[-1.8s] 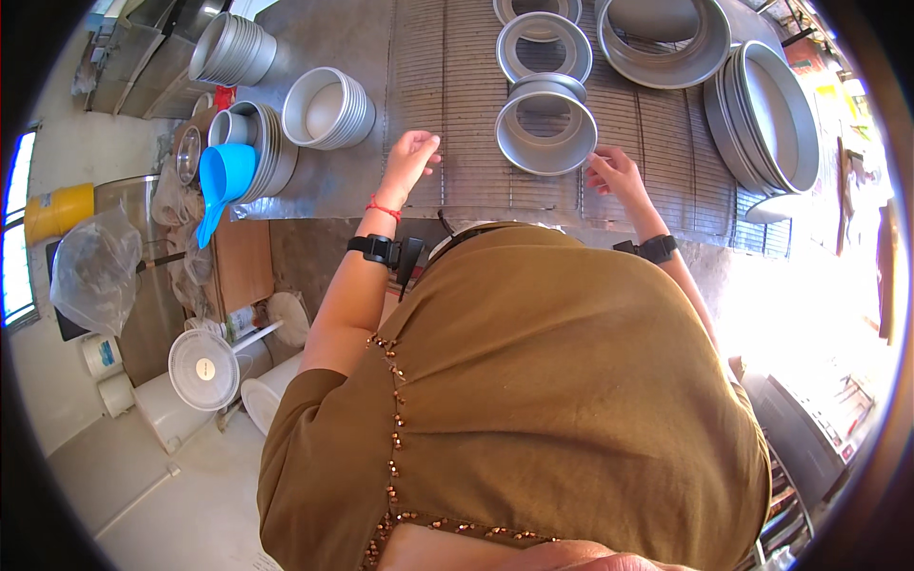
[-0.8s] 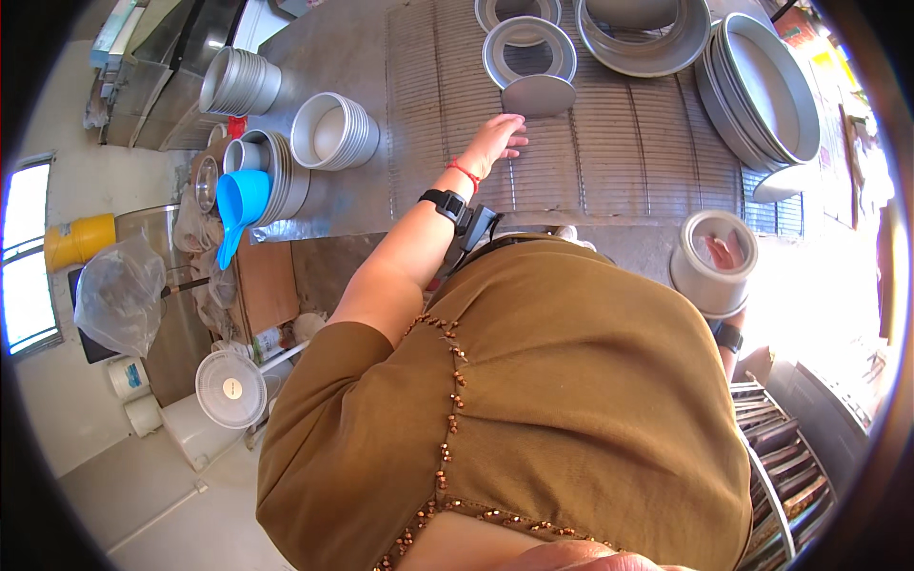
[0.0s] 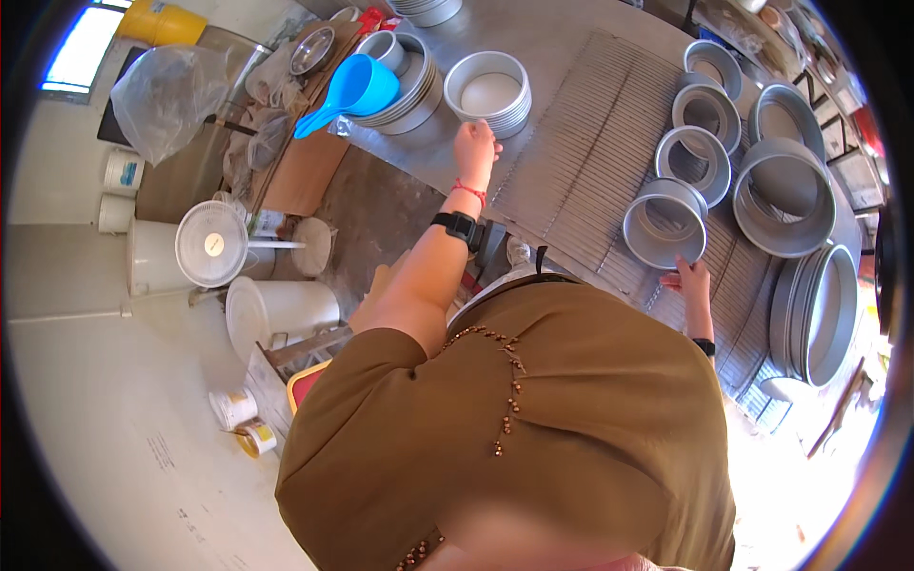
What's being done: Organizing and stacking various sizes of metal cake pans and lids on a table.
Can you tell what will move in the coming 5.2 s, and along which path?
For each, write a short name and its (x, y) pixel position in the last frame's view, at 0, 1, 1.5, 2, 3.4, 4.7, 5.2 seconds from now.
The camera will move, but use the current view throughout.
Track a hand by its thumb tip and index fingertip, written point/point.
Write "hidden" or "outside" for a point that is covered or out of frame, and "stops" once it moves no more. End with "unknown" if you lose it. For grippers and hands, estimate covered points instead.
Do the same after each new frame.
small aluminium loose-bottom cake pan: (486, 87) (473, 80) (656, 117) (757, 322) (646, 265) stops
round metal pan base disc: (488, 94) (472, 87) (657, 123) hidden (710, 331) (707, 230) (712, 227)
left hand: (484, 119)/(487, 132) (443, 85)/(441, 94) (599, 96)/(608, 95) (709, 316)/(729, 313) (613, 240)/(620, 219) (565, 229)/(560, 213) (509, 137)/(501, 144)
right hand: (679, 254)/(678, 258) (671, 294)/(669, 291) (720, 278)/(695, 253) (756, 315)/(751, 278) (706, 315)/(690, 304) (720, 230)/(720, 215) (743, 257)/(741, 246)

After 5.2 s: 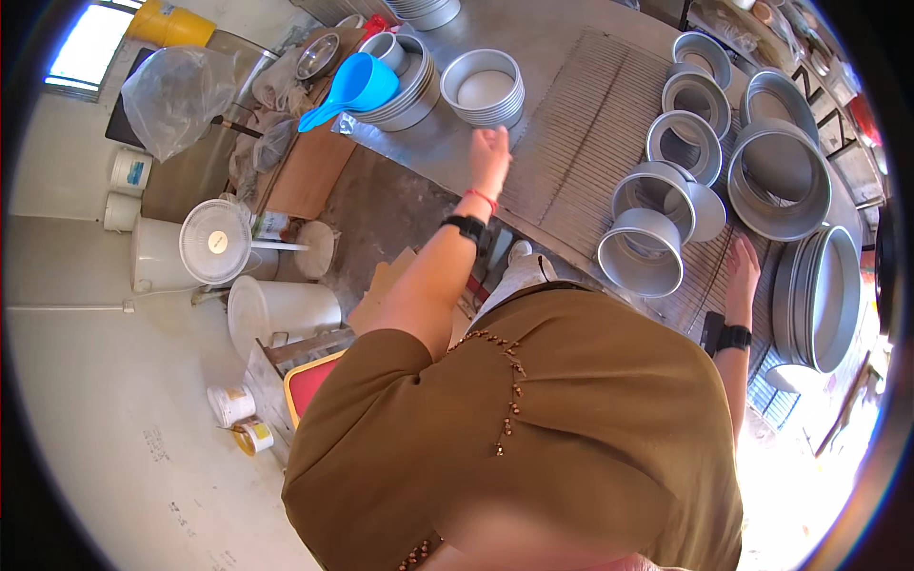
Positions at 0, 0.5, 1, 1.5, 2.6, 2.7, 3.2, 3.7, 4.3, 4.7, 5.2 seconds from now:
small aluminium loose-bottom cake pan: (641, 254) (641, 254) (641, 254) (641, 254) (641, 254) (641, 254) (641, 254) (641, 254) (641, 254) (686, 272) (705, 260)
small aluminium loose-bottom cake pan: (481, 83) (481, 83) (485, 85) (479, 62) (528, 63) (528, 69) (545, 91) (544, 82) (561, 76) (605, 104) (628, 53)
round metal pan base disc: (484, 90) (484, 90) (483, 91) (482, 63) (595, 126) (645, 86) (641, 24) (649, 41) stops
left hand: (505, 128)/(497, 136) (460, 101)/(451, 105) (461, 95)/(454, 103) (457, 74)/(450, 83) (528, 81)/(527, 45) (521, 75)/(519, 49) (524, 103)/(524, 83) (514, 105)/(517, 85) (510, 92)/(511, 81) (549, 101)/(547, 88) (595, 43)/(592, 36)
right hand: (742, 243)/(740, 234) (747, 271)/(746, 262) (631, 186)/(629, 177) (562, 132)/(569, 129) (625, 126)/(635, 124) (668, 84)/(683, 81) (655, 19)/(648, 12) (657, 37)/(653, 32) (721, 338)/(727, 357) (682, 325)/(682, 328) (697, 313)/(689, 320)

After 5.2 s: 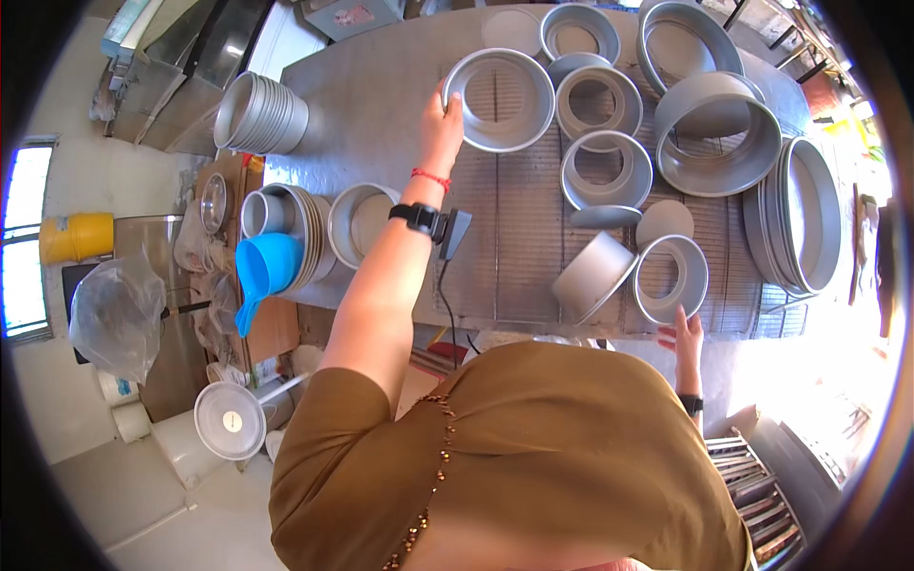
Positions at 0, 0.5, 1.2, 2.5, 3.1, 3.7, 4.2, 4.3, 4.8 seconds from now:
small aluminium loose-bottom cake pan: (594, 277) (594, 277) (594, 277) (594, 277) (610, 263) (614, 270) (608, 266) stops
small aluminium loose-bottom cake pan: (670, 278) (674, 285) (674, 285) (674, 285) (709, 253) (684, 234) stops
small aluminium loose-bottom cake pan: (498, 100) (511, 50) (508, 42) stops
left hand: (456, 95)/(450, 83) (480, 57)/(476, 50) (454, 81)/(451, 82) (396, 211)/(390, 189) (603, 286)/(598, 215) (595, 278)/(595, 210) (582, 261)/(580, 209) (579, 247)/(572, 204) (581, 228)/(571, 211)
right hand: (680, 307)/(676, 309) (619, 381)/(616, 382) (538, 375)/(539, 364) (678, 316)/(669, 317) (702, 274)/(698, 269) (694, 247)/(689, 244) (694, 271)/(687, 270) (691, 277)/(684, 277) (680, 290)/(674, 290)

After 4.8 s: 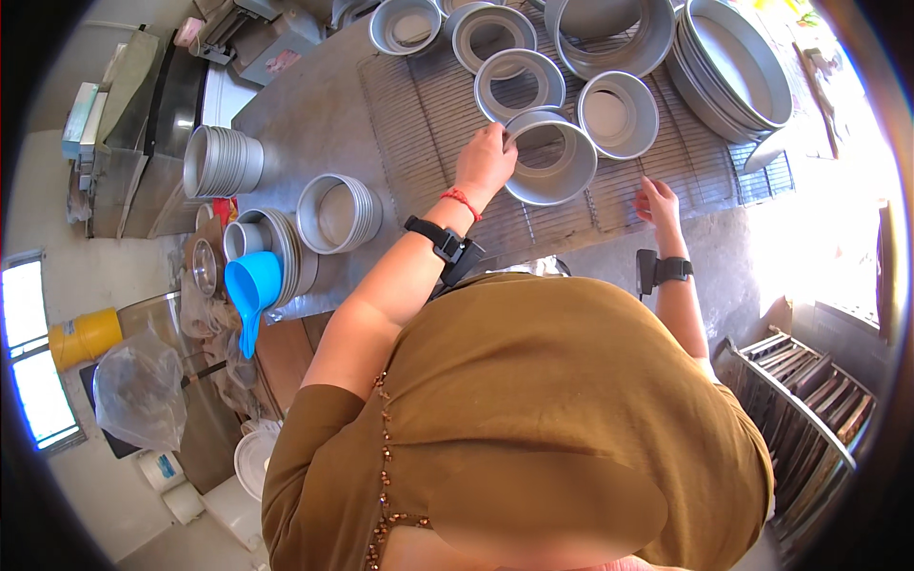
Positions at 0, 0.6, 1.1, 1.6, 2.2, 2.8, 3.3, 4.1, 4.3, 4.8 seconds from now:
small aluminium loose-bottom cake pan: (331, 214) (331, 214) (331, 214) (331, 214) (325, 211) (355, 177) (354, 183) (372, 192) (377, 185) (403, 94)
round metal pan base disc: (337, 216) (337, 216) (337, 216) (337, 216) (325, 215) (390, 192) (452, 173) (415, 53) (420, 53) (429, 51)
left hand: (516, 145)/(502, 135) (471, 171)/(447, 149) (326, 234)/(311, 237) (320, 231)/(309, 231) (303, 229)/(301, 236) (365, 199)/(326, 171) (355, 181)/(323, 159) (360, 209)/(339, 182) (362, 202)/(346, 176) (389, 88)/(384, 71)
right hand: (644, 177)/(641, 183) (648, 185)/(646, 188) (621, 155)/(618, 153) (580, 168)/(577, 162) (404, 208)/(404, 191) (414, 147)/(379, 173) (454, 163)/(457, 146) (402, 30)/(422, 37) (404, 37)/(424, 41) (417, 13)/(428, 12)

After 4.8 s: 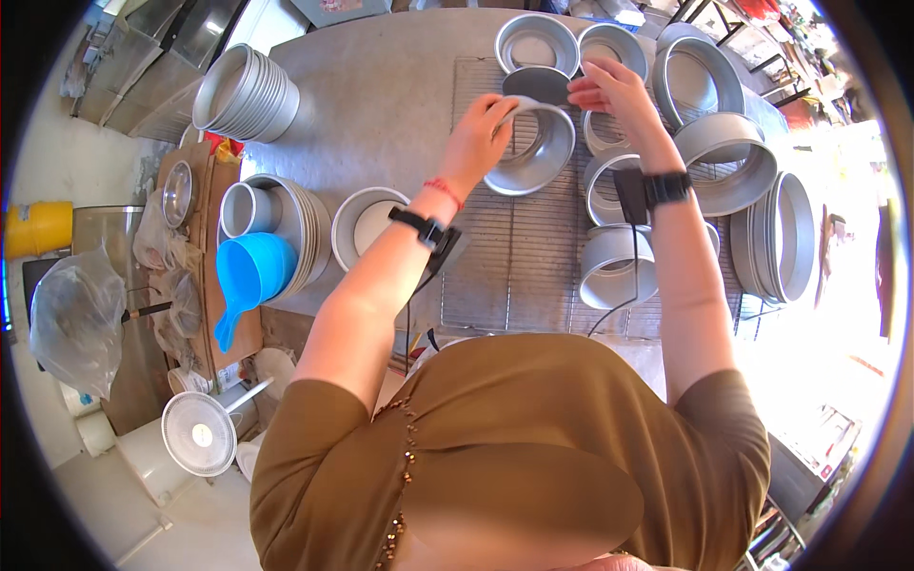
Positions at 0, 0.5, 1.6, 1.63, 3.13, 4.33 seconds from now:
small aluminium loose-bottom cake pan: (527, 146) (546, 116) (538, 115) stops
small aluminium loose-bottom cake pan: (370, 228) (370, 228) (387, 226) (386, 227) (469, 235) (542, 175)
round metal pan base disc: (377, 231) (377, 231) (392, 232) (391, 232) (559, 158) (542, 142)
left hand: (508, 125)/(515, 104) (536, 89)/(517, 58) (343, 231)/(335, 228) (343, 232)/(337, 230) (456, 227)/(435, 184) (527, 158)/(535, 127)
right hand: (585, 68)/(583, 65) (629, 194)/(616, 190) (430, 235)/(434, 231) (425, 235)/(431, 231) (602, 156)/(589, 158) (619, 149)/(606, 142)

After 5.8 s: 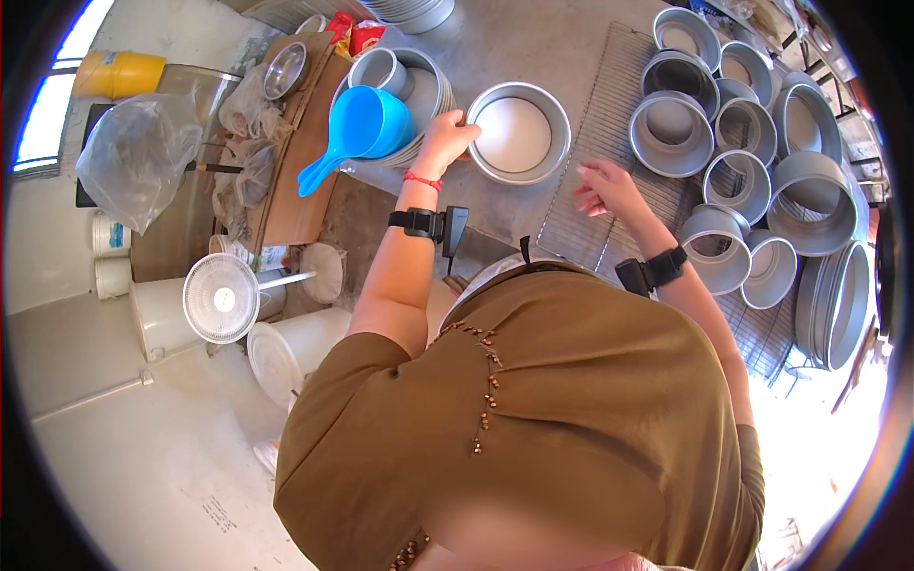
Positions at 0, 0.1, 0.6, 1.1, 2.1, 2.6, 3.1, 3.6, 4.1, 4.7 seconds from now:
small aluminium loose-bottom cake pan: (518, 133) (522, 132) (567, 149) (604, 155) (586, 179) (594, 195) (652, 199) (659, 187) stops
round metal pan base disc: (513, 136) (513, 133) (557, 145) (608, 163) (665, 172) (659, 165) (667, 165) stops
left hand: (476, 131)/(469, 136) (480, 129)/(471, 134) (527, 129)/(520, 118) (598, 160)/(574, 97) (568, 163)/(567, 121) (575, 180)/(585, 142) (635, 183)/(654, 154) (649, 166)/(660, 133) (489, 136)/(476, 116) (476, 154)/(463, 140)
right hand: (580, 171)/(578, 171) (578, 162)/(578, 159) (608, 180)/(602, 178) (652, 191)/(645, 192) (697, 172)/(685, 172) (681, 160)/(676, 153) (721, 189)/(713, 175) (708, 228)/(703, 215) (689, 211)/(681, 201) (577, 193)/(580, 181)

